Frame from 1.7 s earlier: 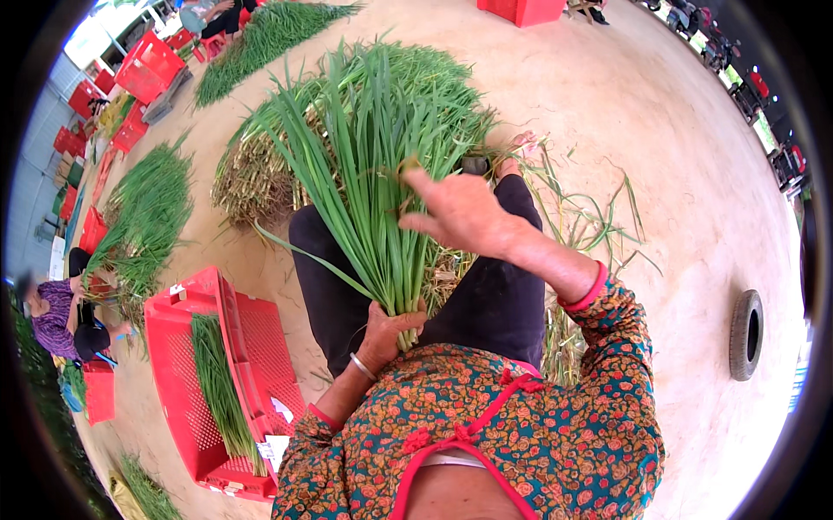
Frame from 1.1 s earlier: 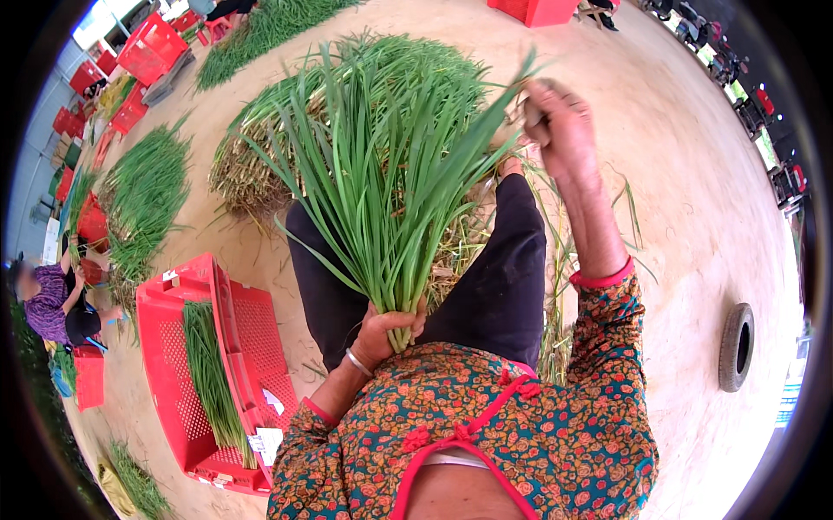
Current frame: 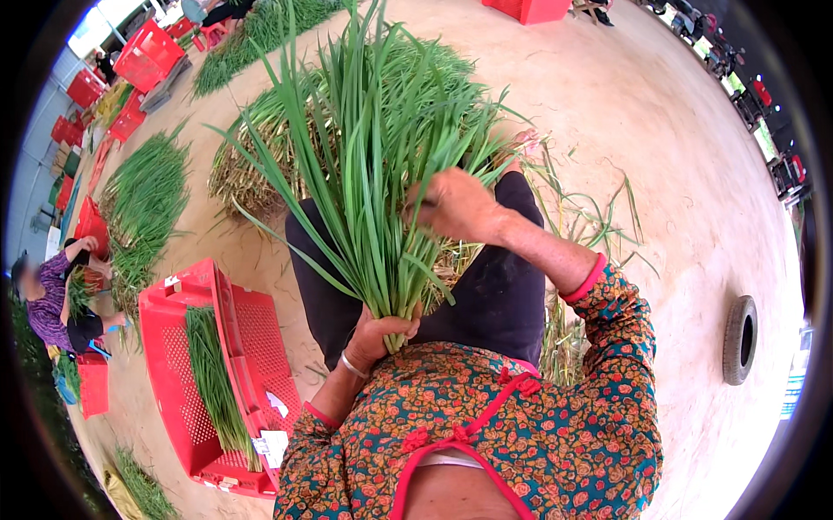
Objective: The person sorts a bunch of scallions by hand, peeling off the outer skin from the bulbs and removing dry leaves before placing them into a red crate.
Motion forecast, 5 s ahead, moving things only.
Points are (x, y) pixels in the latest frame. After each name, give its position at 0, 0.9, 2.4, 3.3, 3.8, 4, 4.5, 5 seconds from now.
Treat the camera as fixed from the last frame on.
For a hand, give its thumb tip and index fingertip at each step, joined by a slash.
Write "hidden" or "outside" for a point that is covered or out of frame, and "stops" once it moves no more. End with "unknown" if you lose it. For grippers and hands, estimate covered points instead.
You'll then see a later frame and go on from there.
bunch of green scallions: (374, 214) (357, 211) (349, 226) (428, 163) (404, 198) (389, 185) (332, 218) (335, 227)
left hand: (407, 325)/(416, 301) (396, 300)/(404, 286) (367, 335)/(373, 315) (352, 232)/(350, 186) (385, 311)/(325, 223) (400, 301)/(352, 222) (349, 318)/(364, 274) (337, 338)/(367, 299)
right hand: (418, 207)/(419, 200) (395, 223)/(388, 209) (420, 174)/(414, 162) (391, 207)/(370, 199) (389, 214)/(376, 207) (353, 219)/(365, 203) (430, 203)/(431, 188) (401, 189)/(388, 176)

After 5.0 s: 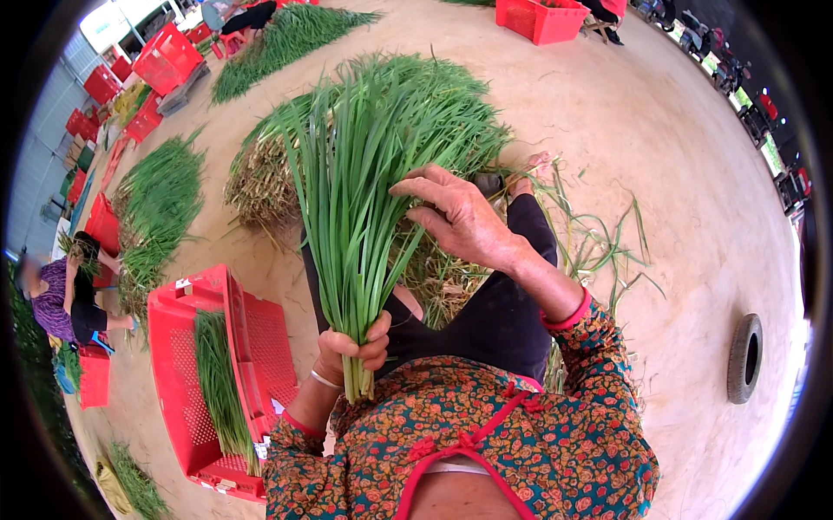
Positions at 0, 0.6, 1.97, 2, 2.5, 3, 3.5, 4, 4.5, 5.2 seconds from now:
bunch of green scallions: (351, 240) (355, 252) (335, 254) (336, 253) (346, 253) (361, 241) (372, 231) (364, 237) (371, 220) (431, 214)
wilted scallion leaf with skin: hidden hidden hidden hidden (391, 250) (404, 220) (448, 299) (603, 173) hidden hidden
left hand: (350, 347)/(379, 311) (338, 365)/(370, 341) (317, 366)/(339, 359) (318, 365)/(340, 357) (335, 333)/(376, 287) (356, 309)/(401, 262) (373, 304)/(420, 268) (372, 318)/(414, 267) (393, 288)/(408, 273) (375, 288)/(368, 225)
right hand: (417, 207)/(405, 194) (452, 180)/(449, 187) (454, 217)/(449, 200) (439, 220)/(435, 202) (405, 231)/(394, 226) (434, 193)/(424, 195) (487, 261)/(469, 268) (601, 156)/(605, 143) (406, 253)/(408, 253) (394, 239)/(382, 231)

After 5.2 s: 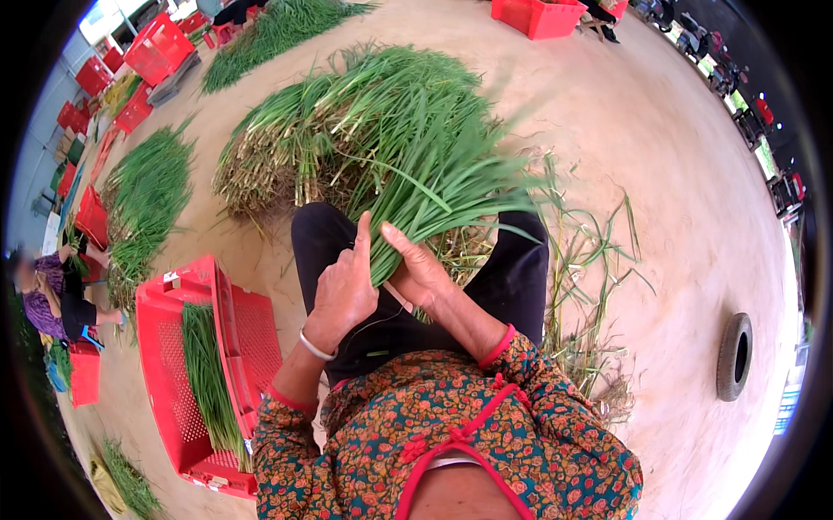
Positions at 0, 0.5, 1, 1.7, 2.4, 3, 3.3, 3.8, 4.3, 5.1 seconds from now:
bunch of green scallions: (423, 205) (357, 232) (332, 254) (337, 265) (319, 280) (324, 290) (325, 314) (330, 310) (343, 318) (347, 315)
left hand: (366, 281)/(359, 216) (329, 317)/(338, 268) (343, 353)/(350, 324) (348, 371)/(351, 335) (342, 379)/(339, 344) (334, 398)/(332, 363) (332, 417)/(332, 378) (331, 413)/(336, 377) (327, 426)/(331, 392) (327, 424)/(329, 389)
right hand: (385, 231)/(372, 223) (337, 261)/(327, 250) (386, 242)/(393, 258) (356, 264)/(366, 236) (429, 226)/(433, 226) (449, 226)/(453, 224) (478, 231)/(493, 244) (387, 267)/(383, 254) (426, 279)/(425, 265) (392, 255)/(399, 264)

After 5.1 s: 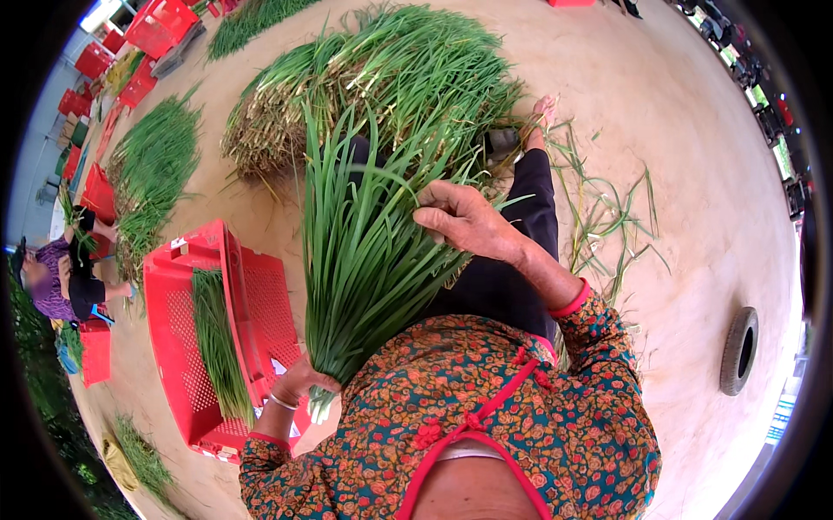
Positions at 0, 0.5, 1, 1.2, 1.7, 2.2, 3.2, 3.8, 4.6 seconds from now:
right hand: (415, 210)/(422, 222) (500, 157)/(505, 162) (412, 188)/(417, 178) (438, 144)/(442, 143) (414, 224)/(412, 208) (488, 154)/(494, 166) (432, 186)/(438, 163) (415, 124)/(411, 130) (515, 136)/(530, 144)

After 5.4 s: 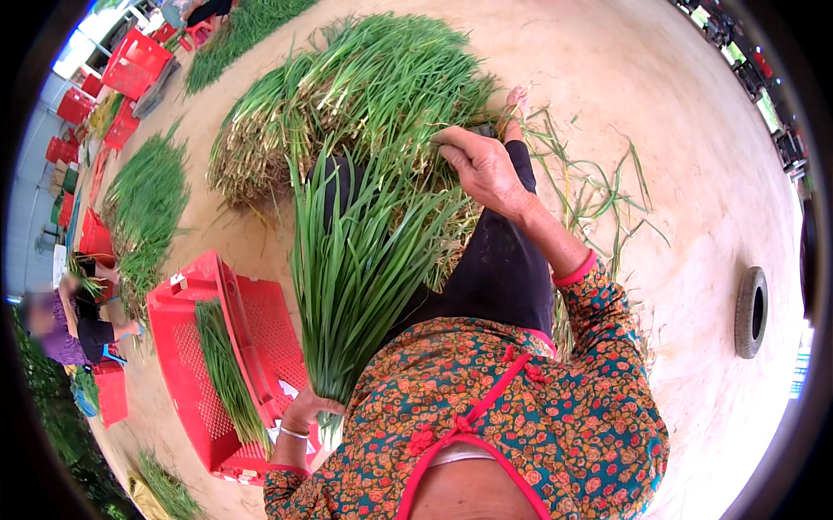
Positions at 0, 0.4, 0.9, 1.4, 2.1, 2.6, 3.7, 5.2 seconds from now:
bunch of green scallions: (351, 289) (341, 290) (344, 294) (345, 292) (346, 292) (346, 289) (346, 290) (389, 195)
left hand: (345, 411)/(344, 375) (340, 412)/(339, 381) (341, 415)/(343, 389) (343, 414)/(346, 386) (344, 412)/(346, 382) (348, 411)/(351, 382) (350, 406)/(344, 363) (354, 303)/(322, 235)
right hand: (442, 152)/(437, 141) (415, 195)/(413, 189) (461, 155)/(457, 149) (426, 199)/(420, 200) (384, 204)/(392, 196) (496, 163)/(492, 152) (371, 229)/(373, 217) (356, 211)/(351, 208)

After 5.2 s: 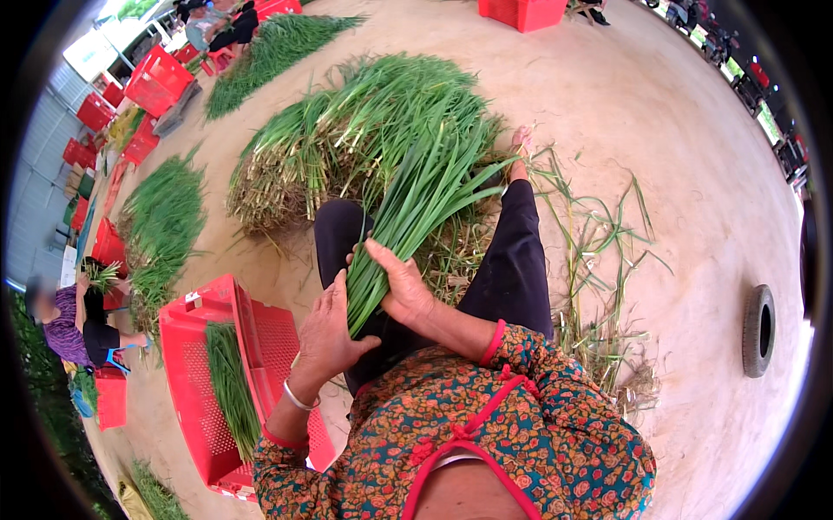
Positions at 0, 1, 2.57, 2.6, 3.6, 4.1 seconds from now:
bunch of green scallions: (401, 231) (369, 295) (382, 325) (383, 323) (372, 327) (373, 325)
left hand: (365, 330)/(338, 266) (354, 379)/(322, 337) (371, 386)/(344, 342) (371, 385)/(344, 342) (362, 397)/(335, 359) (363, 403)/(333, 367)
right hand: (370, 245)/(365, 243) (408, 242)/(406, 232) (356, 242)/(365, 223) (356, 243)/(365, 225) (402, 284)/(417, 256) (479, 179)/(481, 200)

